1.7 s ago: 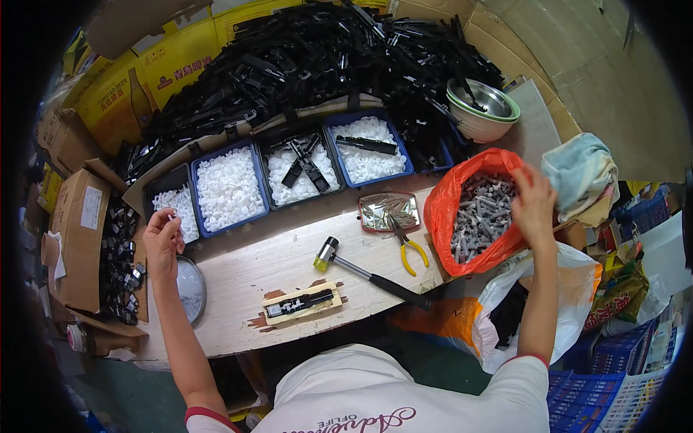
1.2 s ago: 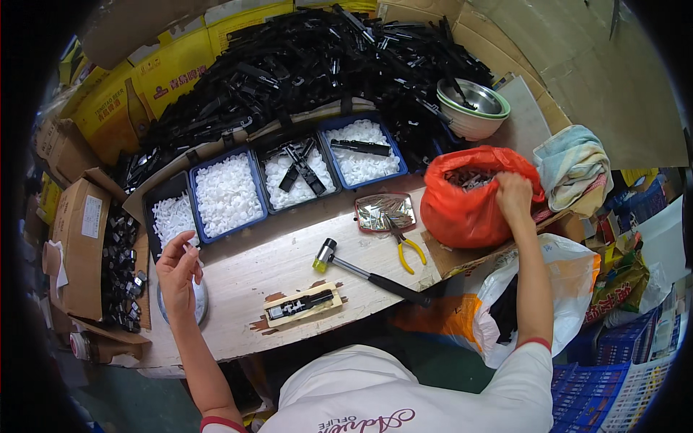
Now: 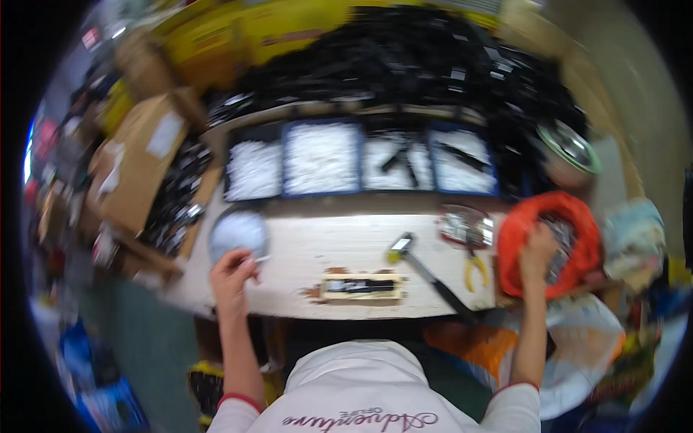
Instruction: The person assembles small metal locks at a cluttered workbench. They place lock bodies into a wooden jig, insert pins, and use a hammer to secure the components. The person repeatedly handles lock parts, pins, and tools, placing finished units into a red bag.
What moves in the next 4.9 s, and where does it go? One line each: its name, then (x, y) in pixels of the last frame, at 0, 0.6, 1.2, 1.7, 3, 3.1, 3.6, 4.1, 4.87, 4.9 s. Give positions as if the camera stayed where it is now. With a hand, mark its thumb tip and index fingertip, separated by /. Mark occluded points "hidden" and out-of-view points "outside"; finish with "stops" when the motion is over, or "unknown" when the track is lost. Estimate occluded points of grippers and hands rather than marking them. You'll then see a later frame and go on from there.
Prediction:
small white plastic rod: (258, 260) (235, 252) (232, 251) (318, 273) (359, 286) (358, 287) (360, 286) (366, 287) hidden hidden
small gray cylinder: hidden (563, 220) (443, 234) (351, 266) (382, 286) stops
left hand: (250, 260)/(249, 253) (233, 256)/(230, 252) (230, 254)/(229, 248) (323, 276)/(322, 269) (365, 293)/(363, 275) (364, 293)/(362, 275) (364, 292)/(363, 277) (363, 295)/(367, 287) stops
right hand: (529, 240)/(532, 228) (566, 223)/(568, 221) (447, 245)/(445, 234) (364, 275)/(356, 262) (399, 292)/(393, 281) (396, 291)/(391, 282) (396, 290)/(392, 281) (400, 291)/(391, 281) (417, 227)/(407, 221) (425, 216)/(417, 210)

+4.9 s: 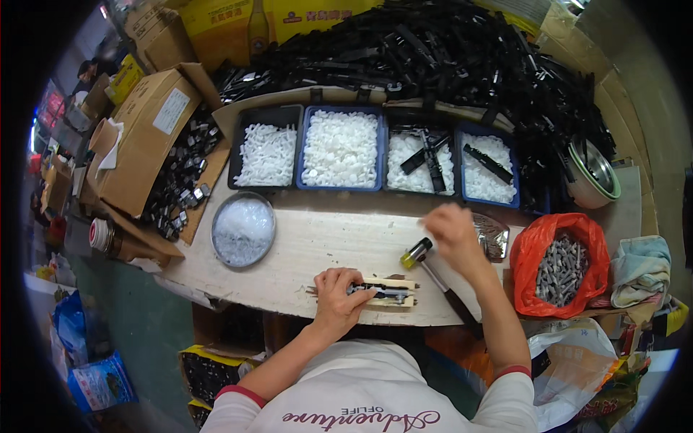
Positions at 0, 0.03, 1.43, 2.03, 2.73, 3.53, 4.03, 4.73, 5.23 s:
yellow-tipped hammer: (444, 289) (444, 289) (444, 289) (444, 289) (444, 289) (444, 289) (444, 289) (446, 315) (435, 320)
black lock cover strips: hidden hidden (462, 27) (499, 41) (405, 162) (349, 289) (358, 290) (371, 293) (371, 293)
left hand: (369, 297)/(375, 291) (368, 298)/(375, 292) (359, 298)/(357, 293) (367, 298)/(372, 295) (345, 290)/(344, 280) (324, 297)/(321, 285) (342, 296)/(346, 282) (345, 299)/(375, 290) (347, 296)/(376, 286)
right hand: (434, 232)/(425, 225) (444, 221)/(436, 214) (453, 37)/(454, 23) (493, 27)/(488, 41) (422, 146)/(424, 165) (361, 298)/(358, 281) (378, 286)/(379, 264) (427, 305)/(429, 292) (412, 309)/(418, 302)

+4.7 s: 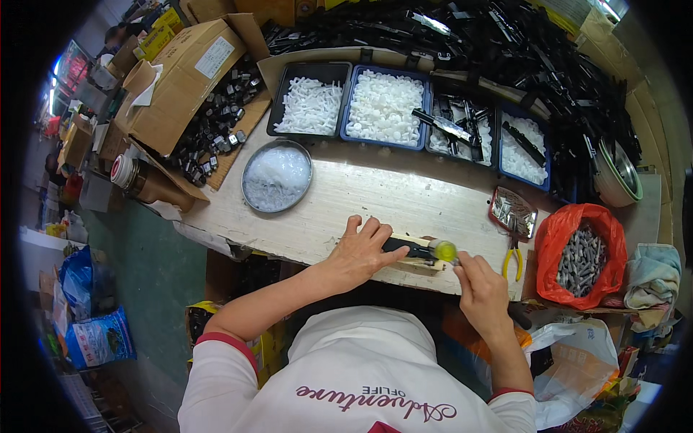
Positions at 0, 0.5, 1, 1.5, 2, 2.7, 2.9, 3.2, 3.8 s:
yellow-tipped hammer: (476, 280) (464, 284) (450, 252) (447, 255) (467, 255) stops
yellow-handled pliers: (512, 255) (512, 255) (512, 255) (512, 255) (512, 250) (418, 266) (411, 266) (406, 271) (470, 240)
black lock body: (410, 250) (410, 250) (410, 250) (410, 250) (404, 230) (370, 251) (369, 255) (364, 257) hidden
black lock cover strips: (408, 249) (408, 249) (408, 249) (408, 249) (404, 230) (370, 251) (369, 255) (364, 257) hidden
left hand: (373, 257)/(405, 251) (375, 254)/(407, 246) (376, 252)/(389, 218) (370, 260)/(366, 223) (394, 242)/(404, 214) (385, 252)/(389, 240) (384, 257)/(385, 242) (379, 258)/(383, 255) (257, 245)/(250, 233)
right hand: (457, 270)/(460, 256) (441, 273)/(447, 267) (426, 243)/(430, 234) (420, 237)/(424, 230) (502, 259)/(510, 248) (415, 280)/(423, 273) (406, 281)/(415, 272) (405, 286)/(414, 279) (462, 245)/(472, 245)

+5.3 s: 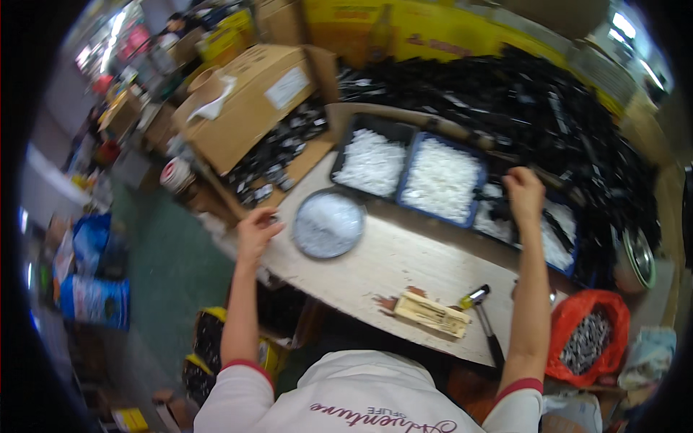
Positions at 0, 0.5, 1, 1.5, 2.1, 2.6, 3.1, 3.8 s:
black lock body: (509, 195) (451, 286) (416, 310) (430, 315) (441, 316) stops
small metal clip: (271, 218) (359, 286) (398, 301) (409, 303) stops
small white plastic piece: hidden hidden hidden hidden hidden hidden (420, 204) (428, 298)
left hand: (282, 226)/(277, 214) (354, 282)/(355, 274) (391, 296)/(391, 292) (415, 300)/(411, 297) (422, 263)/(418, 258) (438, 198)/(434, 194) (436, 211)/(439, 208) (424, 301)/(433, 287)
right hand: (510, 179)/(512, 175) (473, 282)/(466, 279) (422, 311)/(422, 307) (432, 299)/(431, 292) (493, 286)/(496, 279) (527, 279)/(528, 276) (524, 278)/(524, 275) (437, 294)/(438, 293)

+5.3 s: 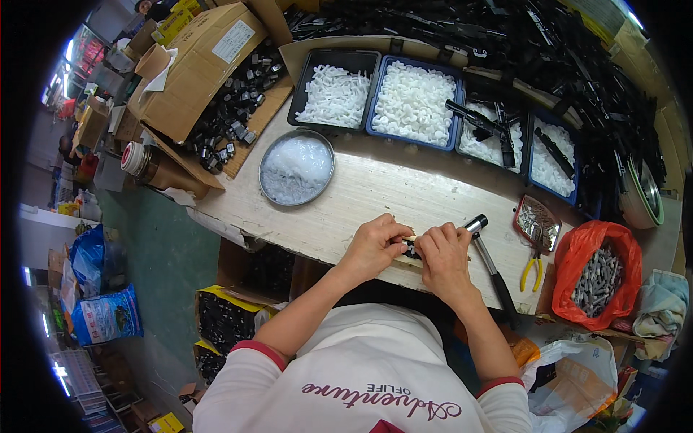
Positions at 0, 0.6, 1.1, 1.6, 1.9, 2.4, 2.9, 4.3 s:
small white plastic piece: hidden hidden (463, 139) (442, 237) (440, 243) (426, 240) (415, 251) hidden
left hand: (405, 248)/(413, 233) (455, 145)/(457, 143) (464, 147)/(459, 144) (439, 238)/(445, 233) (435, 239)/(439, 237) (418, 249)/(422, 236) (415, 263)/(420, 246) (547, 161)/(546, 154)
right hand: (422, 249)/(422, 246) (530, 210)/(532, 208) (529, 215)/(531, 213) (467, 237)/(462, 231) (454, 244)/(450, 238) (436, 251)/(436, 245) (441, 254)/(440, 249) (538, 215)/(539, 211)

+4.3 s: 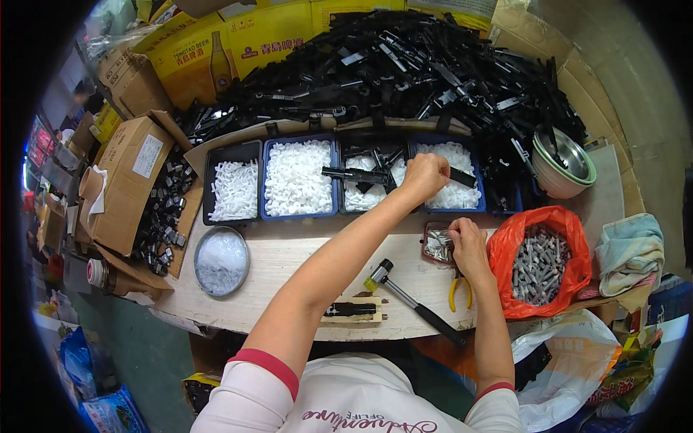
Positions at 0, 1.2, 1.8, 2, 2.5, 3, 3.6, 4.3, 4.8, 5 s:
small white plastic piece: hidden (370, 290) (371, 297) (369, 302) (355, 304) (346, 307) hidden hidden hidden hidden
left hand: (446, 180)/(444, 173) (375, 299)/(374, 288) (376, 306)/(372, 292) (365, 309)/(366, 300) (348, 309)/(350, 305) (333, 313)/(331, 307) (341, 314)/(338, 308) (314, 267)/(311, 260) (255, 193)/(253, 188) (250, 197)/(252, 192)
right hand: (452, 234)/(452, 230) (380, 283)/(383, 283) (375, 288)/(377, 290) (373, 292)/(372, 296) (363, 310)/(364, 304) (357, 311)/(356, 309) (354, 307)/(354, 304) (532, 254)/(542, 238) (538, 250)/(548, 241) (547, 243)/(552, 239)

